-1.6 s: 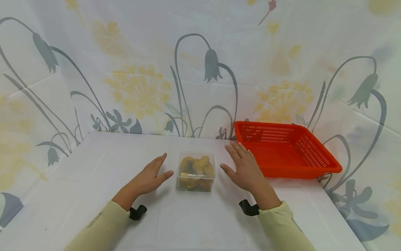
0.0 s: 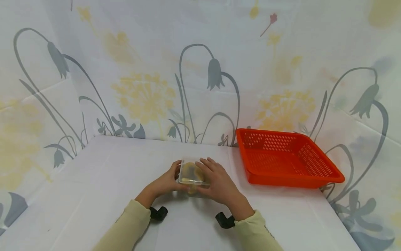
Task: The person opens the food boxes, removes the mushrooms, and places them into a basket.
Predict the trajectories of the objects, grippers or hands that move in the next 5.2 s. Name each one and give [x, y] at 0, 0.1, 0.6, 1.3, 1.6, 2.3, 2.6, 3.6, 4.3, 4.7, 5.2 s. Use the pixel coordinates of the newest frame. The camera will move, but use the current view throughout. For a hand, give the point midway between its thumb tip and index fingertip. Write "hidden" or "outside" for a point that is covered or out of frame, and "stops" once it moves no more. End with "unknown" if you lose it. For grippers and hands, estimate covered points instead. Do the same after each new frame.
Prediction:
right hand: [197, 175] [197, 176] [197, 177] [196, 180] [196, 182] [198, 178] [199, 177] [216, 156] [219, 155] stops

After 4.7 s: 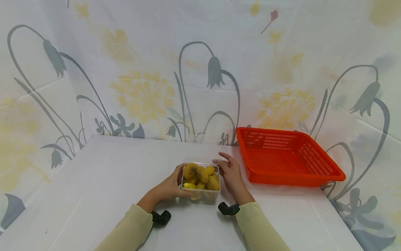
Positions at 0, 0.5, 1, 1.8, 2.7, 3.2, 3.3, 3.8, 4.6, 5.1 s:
small yellow mushroom: [202, 175] [202, 175] [202, 175] [202, 175] [202, 175] [204, 174] [204, 174] [205, 172] [213, 163] [229, 155]
right hand: [221, 156] [220, 156] [221, 156] [215, 156] [201, 173] [201, 174] [201, 174] [202, 171] [213, 163] [229, 153]

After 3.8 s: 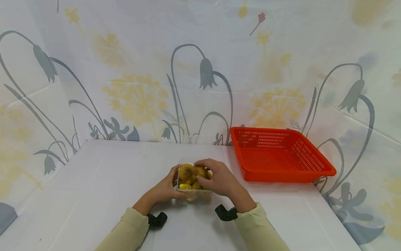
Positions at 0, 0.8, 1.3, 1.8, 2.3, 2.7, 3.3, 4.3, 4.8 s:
small yellow mushroom: [200, 172] [208, 163] [223, 154] [237, 150] [249, 148] [251, 151] [253, 155] hidden hidden
right hand: [197, 171] [207, 163] [223, 153] [237, 148] [248, 146] [250, 149] [251, 154] stops

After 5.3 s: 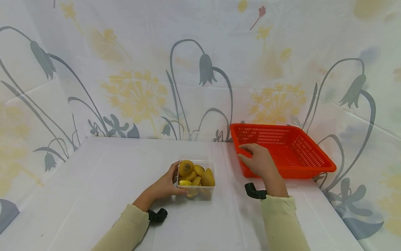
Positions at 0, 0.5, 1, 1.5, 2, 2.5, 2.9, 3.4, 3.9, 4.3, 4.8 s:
yellow mushroom with thick stem: [208, 178] [208, 178] [208, 178] [208, 178] [207, 176] [207, 176] [206, 175] [208, 172] [211, 168] [215, 163] [228, 153]
right hand: [240, 151] [228, 154] [215, 162] [208, 168] [204, 174] [203, 178] [202, 178] [204, 174] [210, 169] [216, 164] [231, 155]

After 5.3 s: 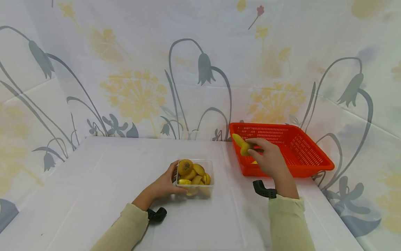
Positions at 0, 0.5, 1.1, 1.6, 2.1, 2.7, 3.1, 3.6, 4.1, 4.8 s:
yellow mushroom with thick stem: [242, 144] [250, 146] [257, 151] [260, 155] [260, 161] hidden hidden hidden [262, 162] [262, 162]
right hand: [248, 147] [255, 146] [260, 151] [263, 154] [263, 155] [254, 151] [245, 151] [235, 152] [217, 153] [196, 160]

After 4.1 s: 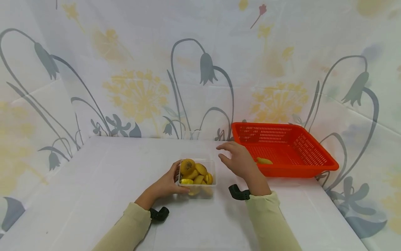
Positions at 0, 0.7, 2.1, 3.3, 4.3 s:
yellow mushroom with dark-tipped cap: [188, 167] [188, 167] [186, 168] [200, 155] [231, 141]
right hand: [219, 152] [198, 159] [184, 168] [199, 155] [233, 140]

